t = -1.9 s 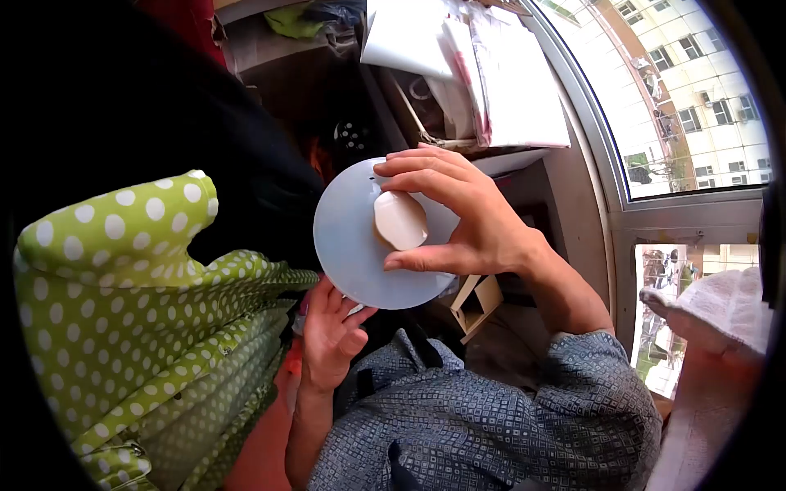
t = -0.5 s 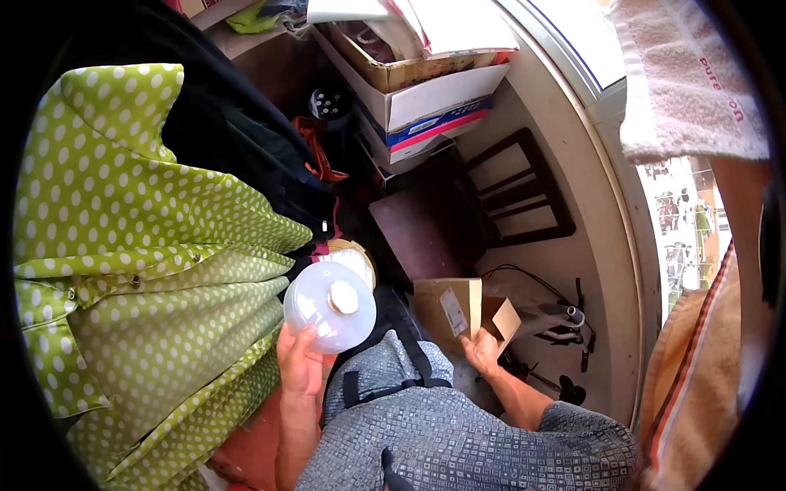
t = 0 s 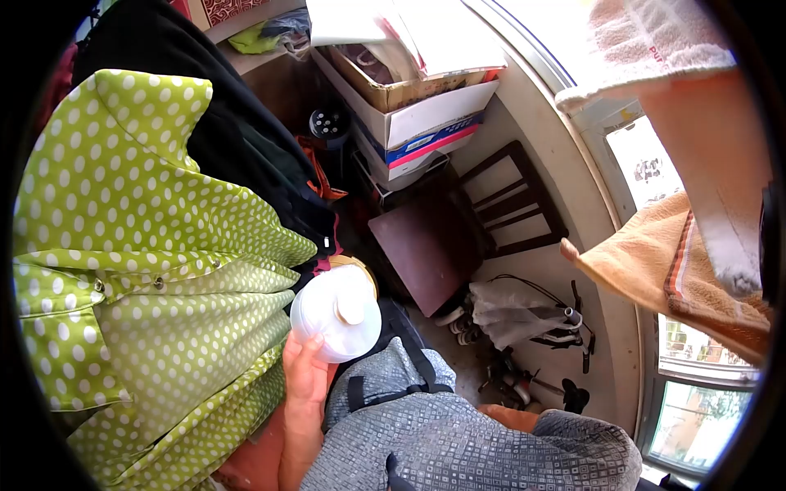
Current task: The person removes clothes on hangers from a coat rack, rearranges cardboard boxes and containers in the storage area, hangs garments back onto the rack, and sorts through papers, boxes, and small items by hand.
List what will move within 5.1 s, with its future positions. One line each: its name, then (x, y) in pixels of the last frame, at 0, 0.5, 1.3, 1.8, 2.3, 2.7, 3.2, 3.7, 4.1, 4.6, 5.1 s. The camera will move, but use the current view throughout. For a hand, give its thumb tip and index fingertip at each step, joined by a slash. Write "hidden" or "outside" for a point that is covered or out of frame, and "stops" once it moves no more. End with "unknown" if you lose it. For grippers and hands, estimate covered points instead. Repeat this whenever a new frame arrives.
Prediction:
translucent round plastic cover with white knob: (335, 314) (328, 304) (327, 298) (334, 294) (341, 287) (342, 283) (344, 280) (353, 296) (360, 309) (360, 312) (376, 286)
stack of folded printed papers: (448, 37) (448, 37) (461, 27) outside outside outside outside (444, 217) (440, 279) (452, 233) (452, 233)
left hand: (320, 338)/(313, 311) (309, 326)/(304, 301) (307, 324)/(302, 300) (314, 320)/(309, 295) (326, 313)/(315, 291) (327, 308)/(315, 286) (320, 316)/(313, 283) (316, 328)/(323, 295) (330, 333)/(335, 305) (337, 328)/(336, 307) (358, 299)/(355, 281)
right hand: (458, 419)/(469, 424) (460, 140)/(458, 141) (484, 42)/(476, 39) outside outside outside (484, 17)/(471, 14) (477, 257)/(470, 248) (452, 303)/(450, 300) (459, 262)/(457, 262) (423, 263)/(417, 272)

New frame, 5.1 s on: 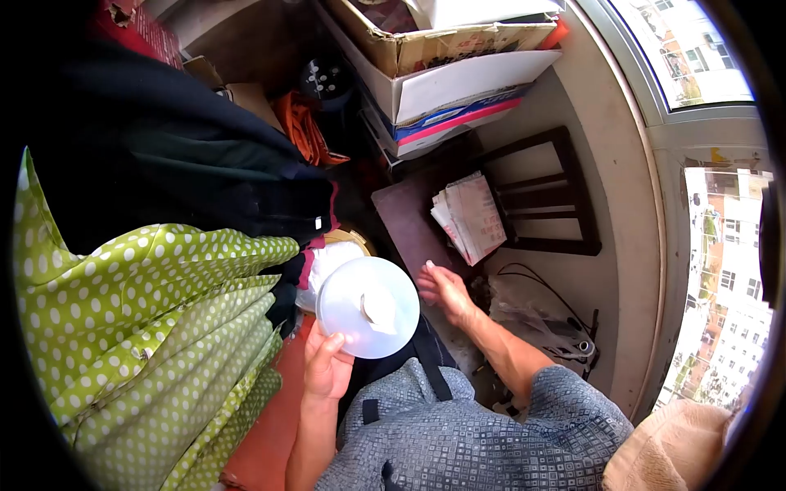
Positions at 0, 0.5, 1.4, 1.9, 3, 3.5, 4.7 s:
translucent round plastic cover with white knob: (367, 307) (411, 271) (476, 222) stops
large white paper sheet: (479, 10) (479, 10) (479, 10) outside hidden hidden (493, 76)
left hand: (342, 336)/(341, 302) (417, 291)/(407, 262) (322, 302)/(329, 295) (303, 317)/(318, 310) (278, 343)/(293, 334) (285, 347)/(300, 336) (456, 141)/(438, 122)
right hand: (430, 264)/(423, 269) (430, 282)/(443, 250) (501, 114)/(536, 92) outside (554, 70)/(565, 44) (622, 22)/outside (498, 203)/(478, 170)

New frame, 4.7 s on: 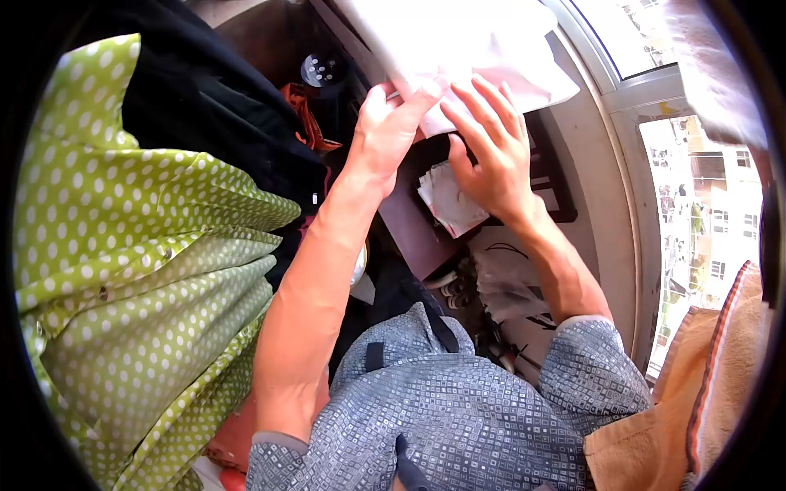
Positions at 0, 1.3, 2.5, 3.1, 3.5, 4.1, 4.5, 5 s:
translucent round plastic cover with white knob: (458, 203) (480, 62) hidden hidden hidden hidden hidden hidden
large white paper sheet: (461, 49) hidden hidden outside outside stops
right hand: (470, 137)/(452, 107) (511, 62)/(518, 45) outside (473, 105)/(472, 101) (430, 129)/(428, 119) (341, 186)/(337, 172) (327, 213)/(322, 198) (309, 318)/(303, 299)

